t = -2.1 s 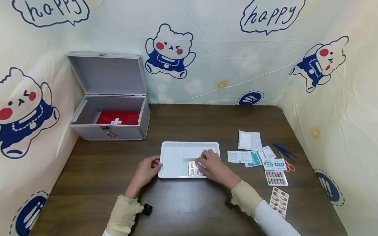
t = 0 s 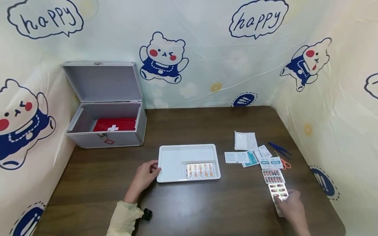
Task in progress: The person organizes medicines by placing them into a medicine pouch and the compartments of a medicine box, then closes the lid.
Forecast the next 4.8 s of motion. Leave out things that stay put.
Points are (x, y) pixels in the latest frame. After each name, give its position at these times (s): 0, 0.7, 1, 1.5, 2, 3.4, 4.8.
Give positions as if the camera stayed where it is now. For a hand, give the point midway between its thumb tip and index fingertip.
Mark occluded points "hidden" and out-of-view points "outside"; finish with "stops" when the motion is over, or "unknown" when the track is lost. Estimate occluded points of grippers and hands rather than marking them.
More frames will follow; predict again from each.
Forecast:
blister pack of red-yellow capsules: (279, 197) (268, 186) (257, 183) (239, 176) (223, 169) (198, 168) (199, 168)
right hand: (278, 198) (266, 184) (255, 178) (238, 169) (220, 165) (197, 163) (273, 172)

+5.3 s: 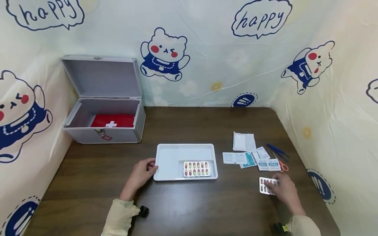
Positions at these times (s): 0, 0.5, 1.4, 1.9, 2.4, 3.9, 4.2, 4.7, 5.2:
blister pack of dark red capsules: (269, 186) (259, 181) (230, 168) (208, 164) (197, 166) (196, 169) stops
plain white gauze packet: (244, 142) (244, 142) (244, 142) (244, 142) (244, 142) (241, 139) (239, 136) (220, 140) (194, 147)
right hand: (264, 183) (253, 179) (223, 164) (202, 160) (191, 162) (234, 136) (233, 130) (214, 133) (187, 141)

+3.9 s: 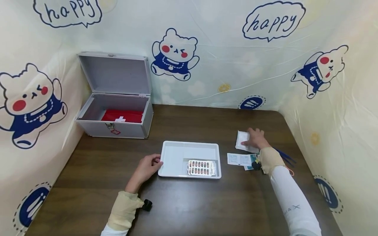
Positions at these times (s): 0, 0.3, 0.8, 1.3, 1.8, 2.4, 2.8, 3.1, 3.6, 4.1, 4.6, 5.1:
plain white gauze packet: (246, 141) (245, 138) (225, 140) (199, 146) (178, 152) (175, 159) (172, 160) stops
right hand: (240, 138) (239, 132) (220, 133) (193, 140) (173, 144) (173, 162) (168, 173) (169, 174) (201, 166) (231, 156) (232, 156) (234, 153)

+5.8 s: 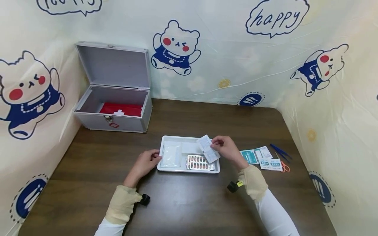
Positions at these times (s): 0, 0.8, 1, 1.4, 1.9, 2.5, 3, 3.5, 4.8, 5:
white twin sachet with pale blue print: (209, 149) (175, 151) (172, 153) (169, 155) stops
teal and white packet: (251, 157) (251, 157) (251, 157) (251, 157) (251, 157) (251, 157) (251, 154) (252, 147) (191, 149) (185, 150)
right hand: (206, 145) (173, 147) (170, 146) (169, 150) (198, 143) (244, 151) (245, 153) (245, 145) (186, 144) (178, 144)

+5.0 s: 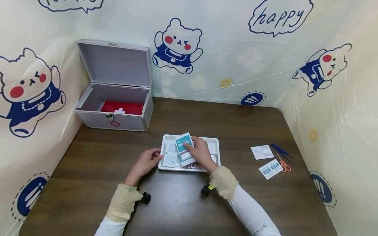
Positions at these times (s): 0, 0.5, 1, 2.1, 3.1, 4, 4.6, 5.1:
teal and white packet: (186, 149) (174, 151) (170, 152) (174, 151) stops
white packet with fine print: (262, 152) (262, 152) (262, 152) (262, 152) (260, 148) (228, 143) (202, 144) (187, 148)
right hand: (180, 143) (170, 147) (171, 154) (252, 146) (255, 143) (224, 139) (197, 138) (183, 141)

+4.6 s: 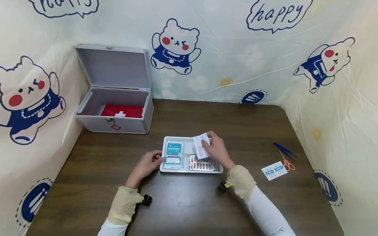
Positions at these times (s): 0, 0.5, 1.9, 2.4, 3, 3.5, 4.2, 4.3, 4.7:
white packet with fine print: (202, 146) (188, 149) (176, 157) stops
twin wipe sachet with blue labels: (274, 170) (274, 170) (274, 170) (274, 170) (272, 169) (271, 171) (251, 162) (247, 160) (233, 156)
right hand: (198, 139) (183, 142) (201, 156) (249, 162) (264, 169) (263, 166) (243, 155) (239, 154) (224, 148)

